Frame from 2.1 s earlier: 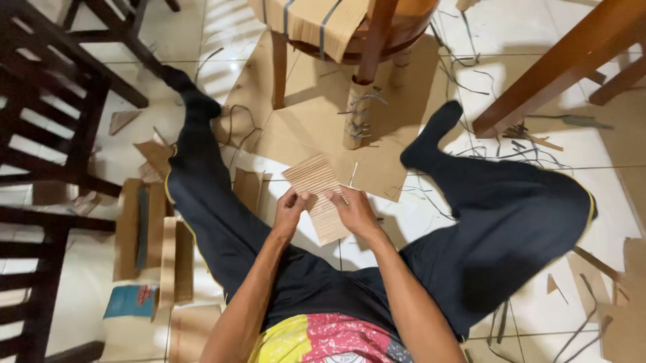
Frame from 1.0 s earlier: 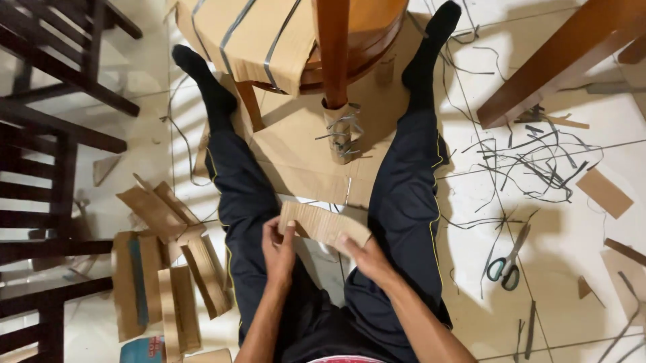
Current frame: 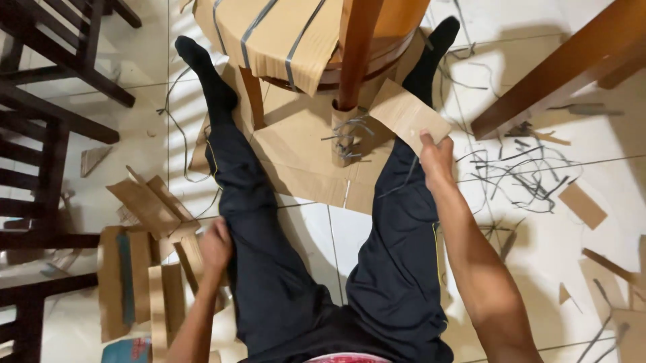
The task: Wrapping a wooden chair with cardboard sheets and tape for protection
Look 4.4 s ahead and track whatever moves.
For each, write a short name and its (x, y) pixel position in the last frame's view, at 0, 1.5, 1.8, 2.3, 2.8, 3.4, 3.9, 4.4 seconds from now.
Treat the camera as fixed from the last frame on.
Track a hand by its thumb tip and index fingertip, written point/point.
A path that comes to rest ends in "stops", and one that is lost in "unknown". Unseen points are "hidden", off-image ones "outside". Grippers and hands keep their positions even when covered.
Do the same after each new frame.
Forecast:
small corrugated cardboard piece: (409, 116) (342, 136) (332, 133) (323, 129) (329, 119) (330, 129) stops
gray plastic tie string: (406, 182) hidden (356, 130) (362, 118) hidden hidden hidden hidden
left hand: (220, 221)/(225, 231) (308, 118)/(307, 113) (309, 121)/(309, 117) (330, 141)/(318, 118) (310, 121)/(314, 121) (317, 137)/(314, 117) (314, 125)/(310, 115) (318, 127)/(311, 126)
right hand: (424, 132)/(432, 132) (340, 147)/(344, 135) (313, 149)/(333, 124) (327, 137)/(341, 118) (328, 128)/(349, 109) (324, 137)/(339, 115) (313, 133)/(346, 113) (321, 137)/(349, 121)

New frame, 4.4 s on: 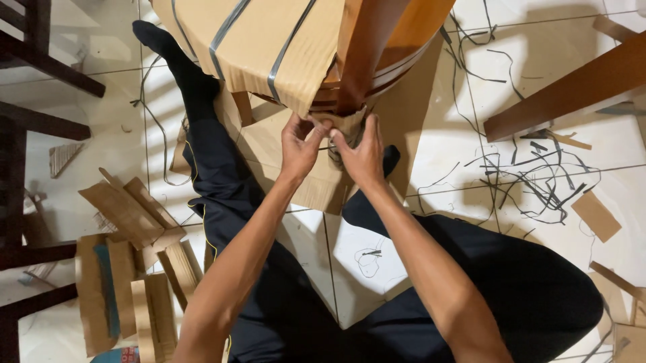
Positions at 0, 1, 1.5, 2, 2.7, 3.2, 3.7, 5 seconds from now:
small corrugated cardboard piece: (343, 122) (354, 134) (334, 131) (342, 134) (336, 135) (326, 137) (328, 142) (332, 135)
left hand: (331, 125)/(322, 123) (333, 149)/(336, 153) (306, 115)/(310, 105) (325, 117)/(321, 106) (319, 120)/(322, 123) (310, 98)/(312, 101) (314, 102)/(313, 101) (317, 122)/(326, 114)
right hand: (334, 133)/(368, 112) (377, 105)/(369, 97) (348, 115)/(341, 120) (350, 109)/(349, 103) (361, 122)/(353, 122) (347, 129)/(351, 130) (346, 131)/(346, 134) (353, 112)/(352, 117)

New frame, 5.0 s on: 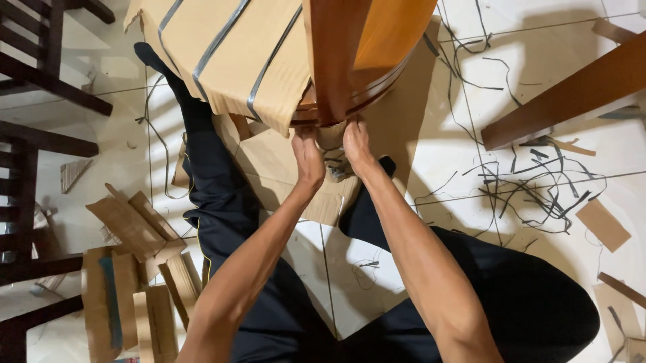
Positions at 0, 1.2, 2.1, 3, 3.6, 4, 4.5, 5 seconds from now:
small corrugated cardboard piece: (331, 136) (340, 123) (351, 127) (346, 130) (352, 132) (343, 132) (345, 128) (326, 136)
gray plastic tie string: hidden hidden (386, 138) (377, 137) (337, 207) (327, 214) (325, 217) hidden
left hand: (312, 124)/(322, 116) (347, 127)/(328, 108) (316, 124)/(318, 110) (304, 87)/(305, 79) (310, 108)/(308, 108) (317, 111)/(309, 109) (313, 110)/(312, 106) (304, 138)/(305, 134)
right hand: (351, 111)/(352, 116) (376, 112)/(379, 113) (371, 113)/(379, 109) (348, 112)/(363, 104) (366, 131)/(362, 131) (344, 152)/(346, 154) (325, 158)/(327, 159) (304, 160)/(302, 156)

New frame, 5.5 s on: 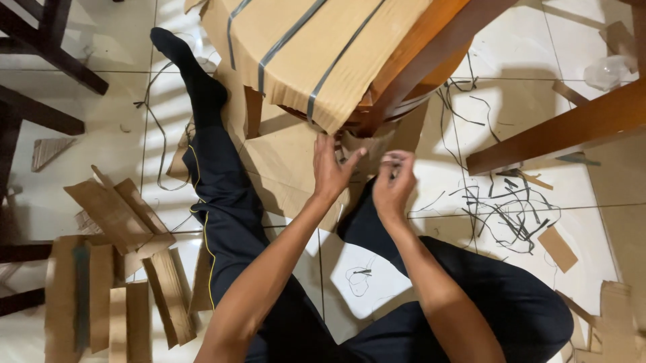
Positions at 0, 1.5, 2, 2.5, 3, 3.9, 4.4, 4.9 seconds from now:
small corrugated cardboard piece: (363, 151) (354, 146) (349, 144) (347, 141) (352, 135) (356, 140) (350, 144) (351, 145)
gray plastic tie string: hidden (370, 153) (375, 145) (375, 144) (372, 191) (368, 191) (362, 176) (365, 171)
left hand: (364, 152)/(342, 136) (354, 147)/(340, 129) (316, 140)/(310, 119) (330, 135)/(331, 125) (340, 146)/(336, 126) (333, 134)/(334, 130) (328, 142)/(330, 133) (361, 150)/(338, 141)
right hand: (387, 159)/(388, 154) (343, 150)/(365, 155) (345, 150)/(357, 152) (349, 147)/(360, 152) (353, 140)/(383, 136) (387, 141)/(394, 155) (370, 147)/(376, 141) (356, 155)/(357, 130)

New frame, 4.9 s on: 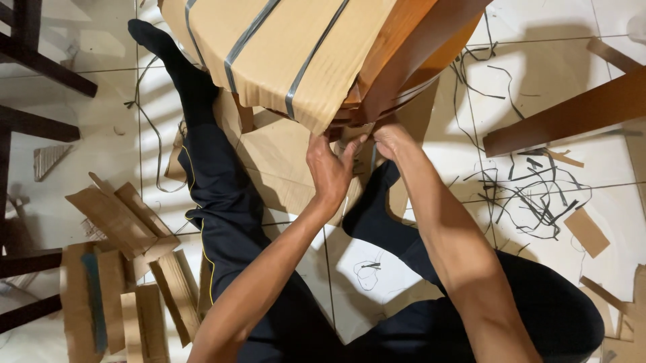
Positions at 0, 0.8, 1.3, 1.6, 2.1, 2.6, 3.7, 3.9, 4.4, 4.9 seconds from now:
small corrugated cardboard piece: (355, 134) (357, 130) (349, 128) (345, 126) (360, 124) (361, 125) (343, 116) (349, 115) (352, 121) (355, 127)
gray plastic tie string: (372, 159) (374, 133) (365, 160) (360, 176) (352, 204) (351, 203) hidden hidden (354, 197) (351, 196)
left hand: (365, 141)/(340, 133) (351, 142)/(339, 130) (335, 143)/(314, 125) (327, 133)/(321, 118) (348, 142)/(349, 130) (340, 147)/(348, 137) (334, 120)/(327, 107) (330, 119)/(331, 107) (335, 125)/(338, 125) (336, 126)/(341, 122)
right hand: (362, 143)/(362, 115) (342, 143)/(355, 125) (334, 136)/(343, 118) (336, 136)/(347, 115) (346, 134)/(367, 123) (347, 131)/(375, 117) (422, 223)/(410, 228) (395, 217)/(380, 215) (371, 114)/(378, 120) (369, 117)/(381, 121)

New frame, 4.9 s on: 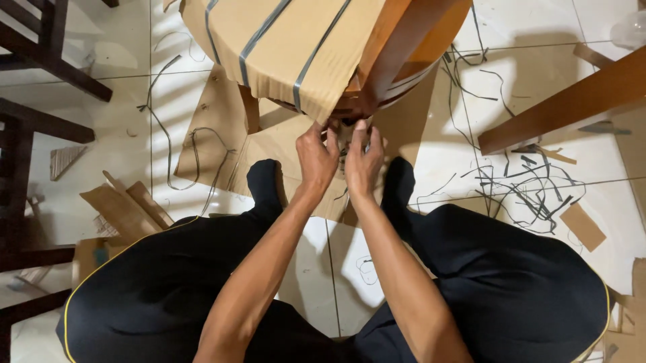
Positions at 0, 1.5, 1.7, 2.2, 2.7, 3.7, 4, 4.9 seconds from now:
small corrugated cardboard piece: (346, 131) (366, 134) (360, 137) (337, 137) (345, 129) (352, 126) (355, 127) (348, 123)
gray plastic tie string: (344, 199) (376, 163) (368, 164) (354, 156) (344, 190) hidden hidden (373, 166)
left hand: (328, 129)/(333, 126) (307, 125)/(309, 128) (310, 127)/(314, 128) (327, 140)/(330, 140) (338, 140)/(339, 139) (355, 142)/(349, 130) (348, 141)/(351, 131) (347, 133)/(342, 119)
right hand: (360, 121)/(372, 127) (371, 145)/(372, 152) (361, 145)/(363, 154) (344, 139)/(347, 141) (350, 138)/(352, 133) (353, 141)/(353, 137) (354, 145)/(370, 129) (414, 122)/(394, 121)

